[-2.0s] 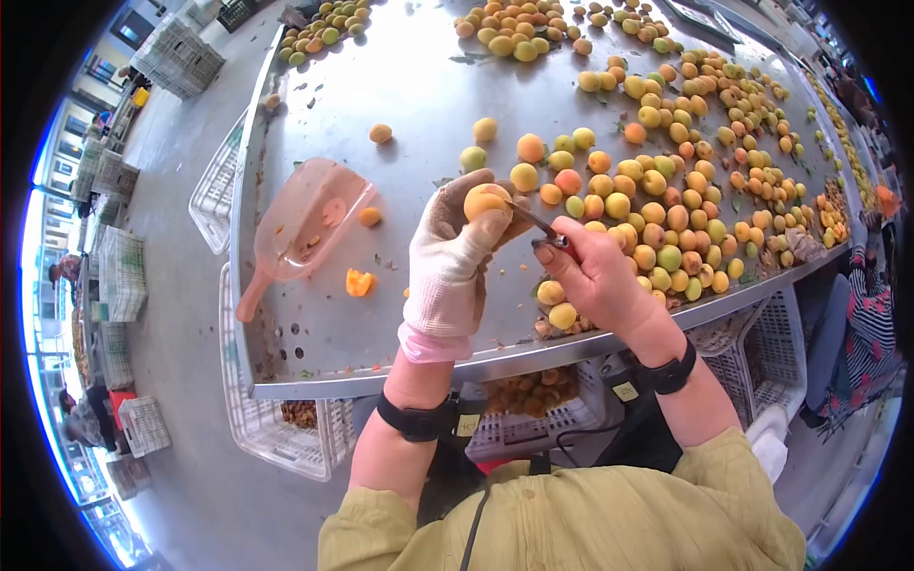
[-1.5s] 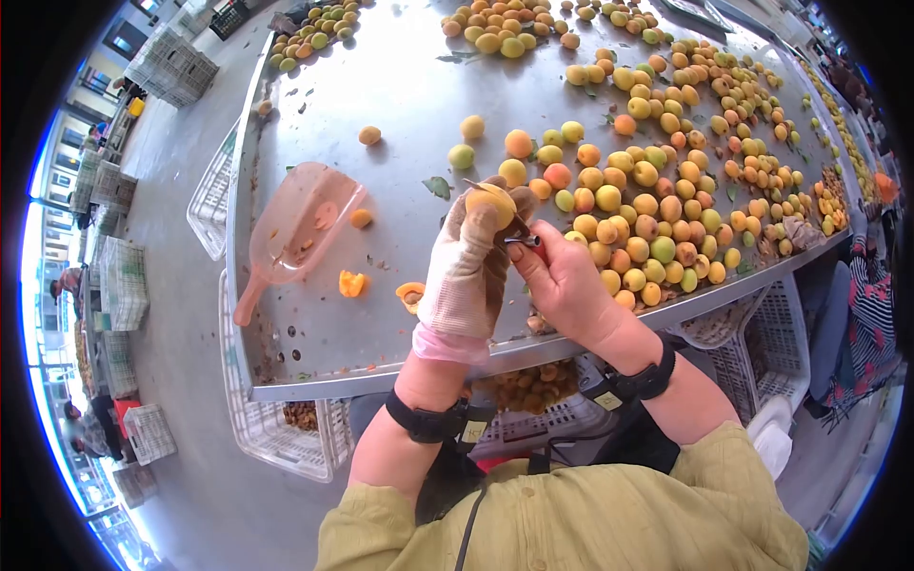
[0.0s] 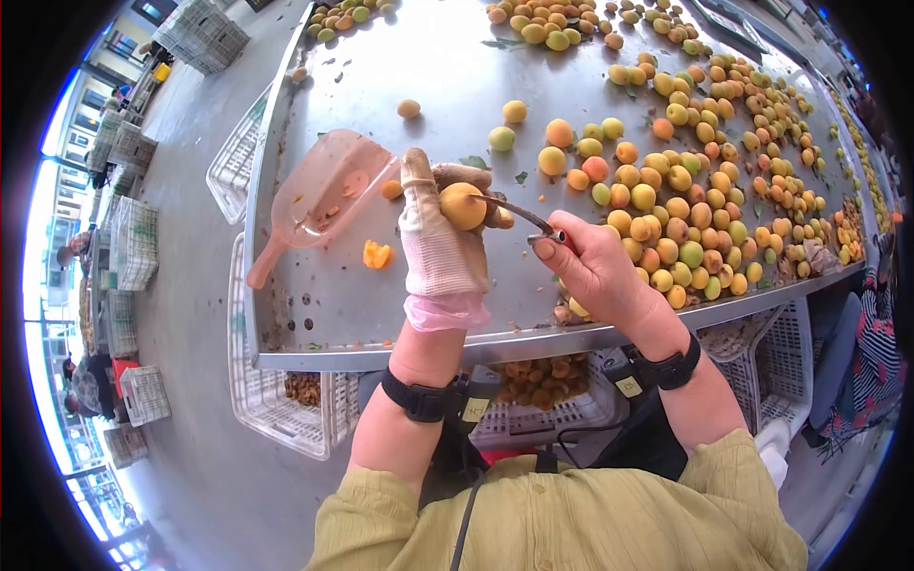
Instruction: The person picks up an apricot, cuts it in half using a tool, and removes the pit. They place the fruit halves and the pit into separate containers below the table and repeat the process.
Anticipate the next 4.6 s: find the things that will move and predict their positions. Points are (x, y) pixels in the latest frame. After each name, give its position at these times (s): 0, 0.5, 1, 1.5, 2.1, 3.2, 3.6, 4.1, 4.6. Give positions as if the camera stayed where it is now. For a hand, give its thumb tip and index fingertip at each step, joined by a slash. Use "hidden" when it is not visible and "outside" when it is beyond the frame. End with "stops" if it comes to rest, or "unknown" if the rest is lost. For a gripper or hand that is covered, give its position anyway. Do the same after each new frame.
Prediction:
curved knife with red handle: (551, 233) (553, 220) (578, 213) (550, 226) (598, 177) (550, 180) (569, 171) (702, 155) (710, 167)
yellow-orange apricot: (461, 206) (480, 183) (518, 180) (527, 184) (562, 189) (477, 205) (537, 228) (567, 220) (584, 234)
left hand: (407, 154)/(468, 178) (429, 155)/(485, 165) (525, 178)/(512, 157) (499, 173)/(542, 173) (558, 187)/(562, 170) (425, 167)/(480, 179) (536, 185)/(555, 196) (586, 220)/(583, 199) (614, 246)/(604, 214)
right hand: (532, 245)/(561, 252) (531, 229)/(551, 245) (559, 220)/(574, 237) (532, 240)/(536, 236) (577, 185)/(571, 180) (547, 179)/(535, 217) (548, 187)/(542, 186) (695, 133)/(668, 177) (698, 144)/(662, 189)

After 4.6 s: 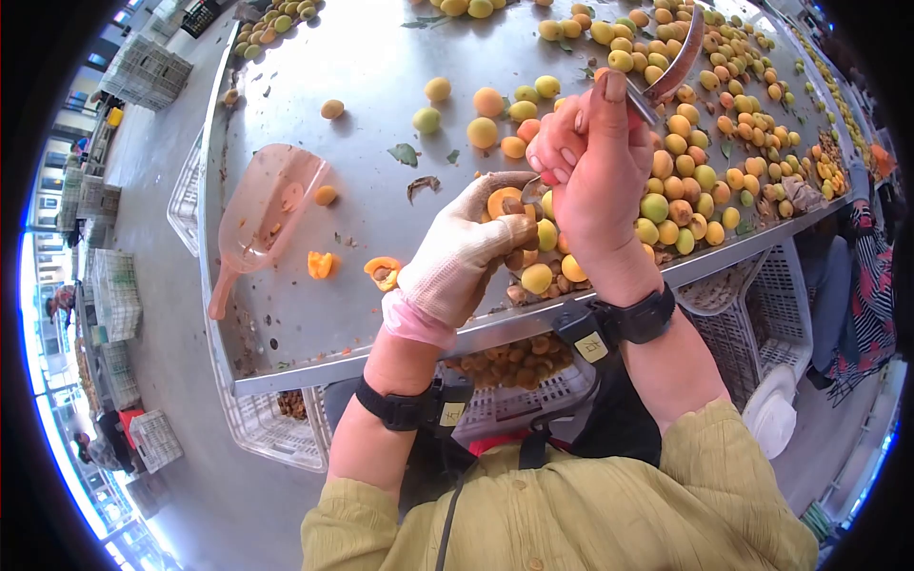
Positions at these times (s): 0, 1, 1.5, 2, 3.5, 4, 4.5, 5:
curved knife with red handle: (641, 103) (609, 86) (468, 161) (494, 132) (652, 91) (537, 180) (526, 142) (492, 197)
yellow-orange apricot: (507, 208) (506, 233) (450, 215) (409, 188) (559, 360) hidden hidden hidden
red-blushed apricot: (524, 209) (524, 209) (524, 209) (524, 209) (524, 209) (523, 209) (493, 173) (436, 157)
left hand: (541, 217)/(532, 181) (487, 192)/(517, 192) (432, 166)/(450, 170) (375, 168)/(400, 159) (562, 397)/(589, 356) (378, 176)/(391, 172) (499, 169)/(499, 154) (397, 157)/(442, 137)
right hand: (619, 77)/(586, 140) (613, 71)/(577, 122) (442, 193)/(455, 181) (457, 170)/(468, 161) (638, 96)/(623, 105) (532, 205)/(538, 189) (487, 193)/(510, 151) (474, 202)/(490, 217)

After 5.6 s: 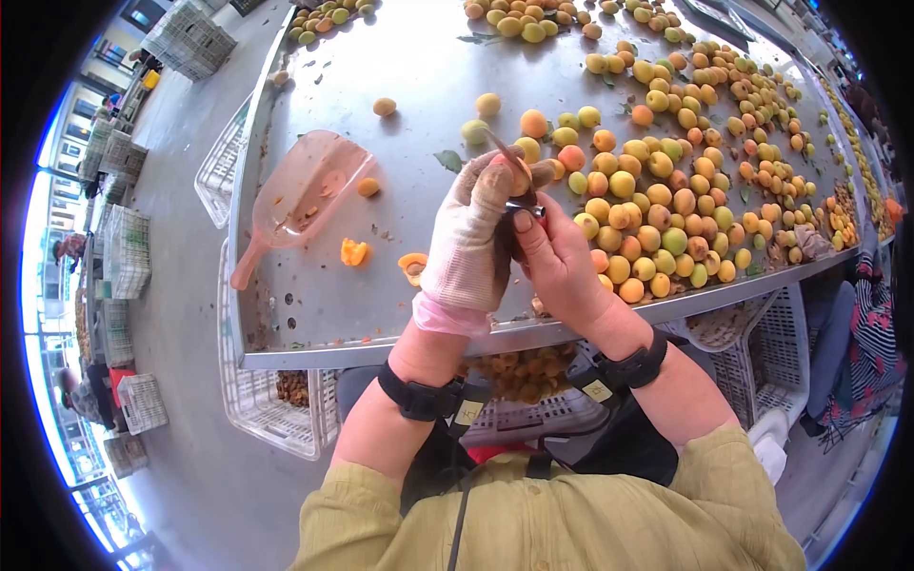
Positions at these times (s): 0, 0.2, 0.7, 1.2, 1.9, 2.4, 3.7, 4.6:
curved knife with red handle: (527, 206) (533, 208) (540, 207) (543, 209) (545, 216) (584, 181) (573, 157) (546, 179)
red-blushed apricot: (511, 174) (514, 175) (499, 176) (495, 180) (482, 180) (508, 178) (524, 187) (515, 220)
left hand: (494, 167)/(518, 155) (504, 167)/(524, 157) (500, 174)/(503, 169) (489, 170)/(499, 168) (487, 179)/(484, 168) (500, 171)/(513, 163) (483, 168)/(520, 174) (544, 236)/(534, 199)
right hand: (515, 215)/(510, 217) (520, 214)/(513, 221) (527, 216)/(532, 237) (527, 218)/(536, 240) (526, 230)/(541, 242) (537, 218)/(545, 181) (551, 178)/(542, 180) (530, 197)/(535, 179)

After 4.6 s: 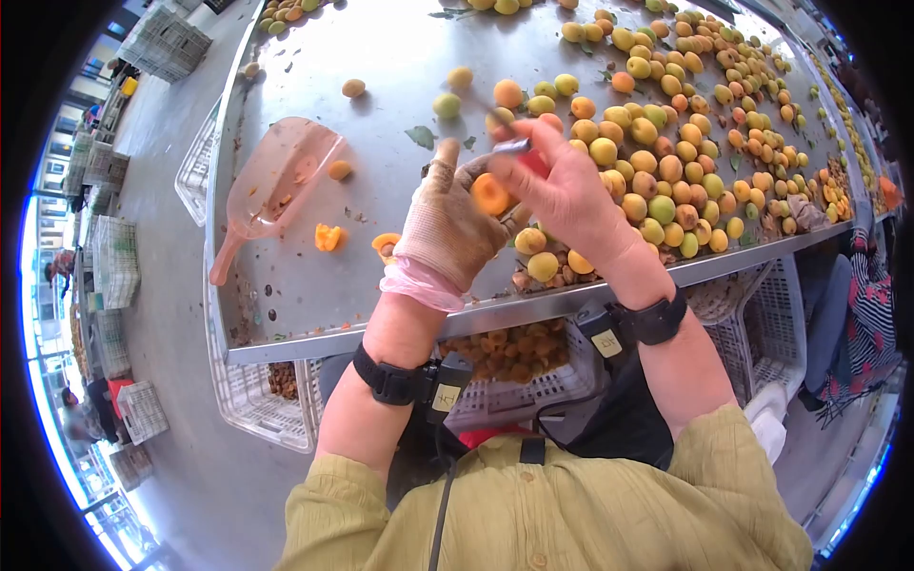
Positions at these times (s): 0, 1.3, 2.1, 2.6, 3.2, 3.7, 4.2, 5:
curved knife with red handle: (514, 144) (568, 132) (511, 175) (505, 172) (511, 169) (512, 169) (510, 176) (532, 154)
speckled brownish-yellow apricot: (530, 241) (514, 151) (470, 141) (470, 142) (467, 135) (467, 145) (464, 149) (493, 162)
left hand: (520, 207)/(507, 168) (513, 155)/(517, 136) (447, 138)/(478, 128) (455, 140)/(471, 126) (440, 135)/(476, 122) (440, 137)/(468, 135) (429, 135)/(464, 132) (466, 128)/(509, 149)
right hand: (496, 163)/(505, 146) (516, 173)/(538, 111) (489, 178)/(489, 209) (489, 176)/(491, 204) (488, 177)/(501, 199) (493, 175)/(504, 205) (489, 184)/(509, 207) (488, 189)/(505, 146)

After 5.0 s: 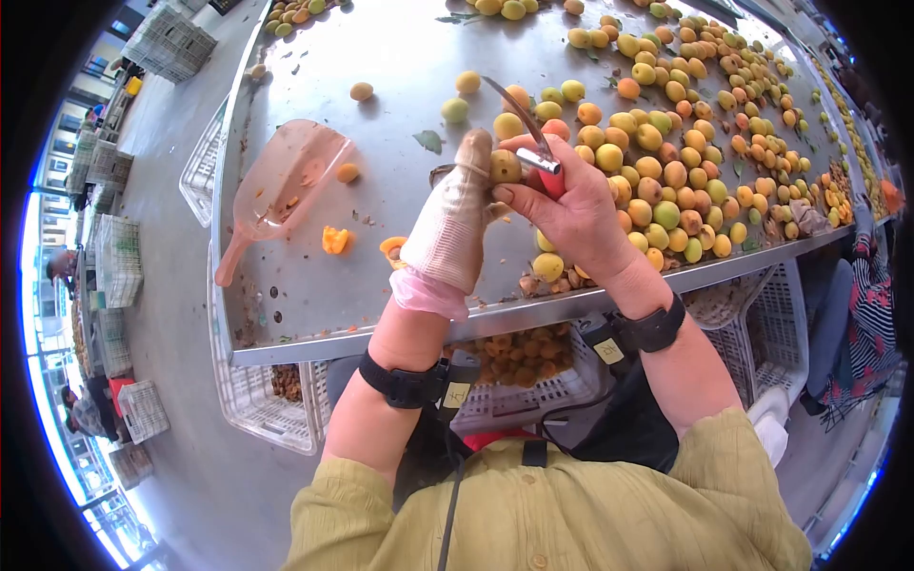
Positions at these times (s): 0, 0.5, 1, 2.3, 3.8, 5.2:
curved knife with red handle: (543, 160) (535, 157) (517, 159) (525, 151) (546, 134) (597, 147)
speckled brownish-yellow apricot: (503, 167) (510, 174) (494, 177) (482, 190) (488, 186) hidden
left hand: (478, 134)/(519, 155) (497, 151)/(506, 156) (475, 151)/(481, 162) (445, 154)/(483, 157) (469, 155)/(505, 162) (523, 159)/(537, 151)
right hand: (499, 194)/(515, 152) (500, 195)/(513, 167) (491, 176)/(501, 164) (487, 183)/(505, 159) (519, 152)/(523, 160) (544, 171)/(546, 160)

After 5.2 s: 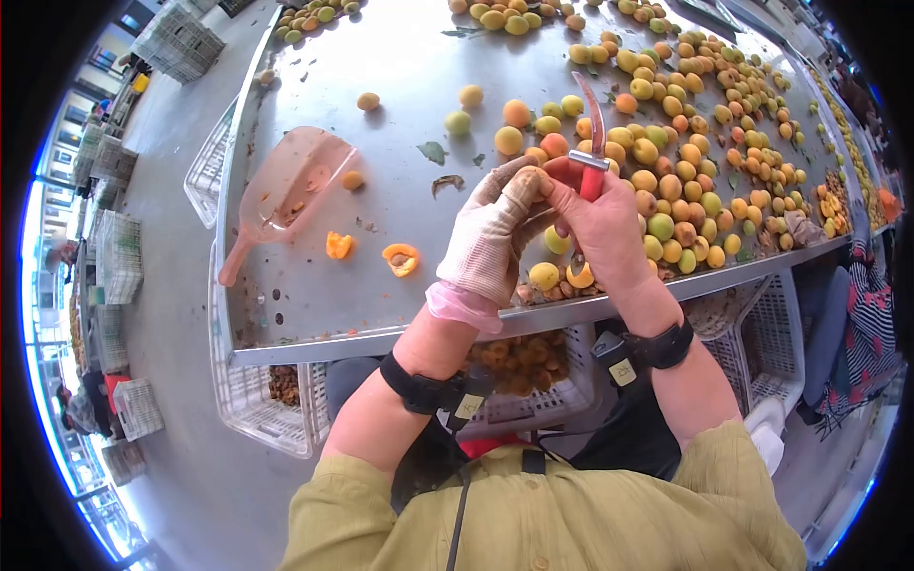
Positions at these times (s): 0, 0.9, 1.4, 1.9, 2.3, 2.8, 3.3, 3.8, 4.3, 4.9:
curved knife with red handle: (593, 160) (516, 191) (517, 191) (528, 190) (537, 190) (539, 191) (533, 200) (567, 178) (557, 175) (536, 196)
orange apricot: (544, 186) (482, 159) (482, 158) (480, 154) (495, 174) (480, 170) (473, 168) (529, 181) (529, 191) hidden
left hand: (523, 171)/(536, 164) (450, 154)/(500, 148) (458, 152)/(491, 146) (477, 155)/(488, 136) (505, 174)/(505, 159) (487, 165)/(481, 156) (483, 169)/(474, 152) (510, 165)/(528, 163) (496, 154)/(536, 160) (483, 172)/(526, 177)
right hand: (542, 182)/(544, 172) (500, 194)/(501, 227) (498, 199)/(505, 228) (508, 207)/(524, 229) (516, 202)/(531, 222) (521, 203)/(538, 222) (514, 210)/(536, 228) (527, 207)/(541, 162) (519, 218)/(532, 171) (517, 225)/(545, 199)

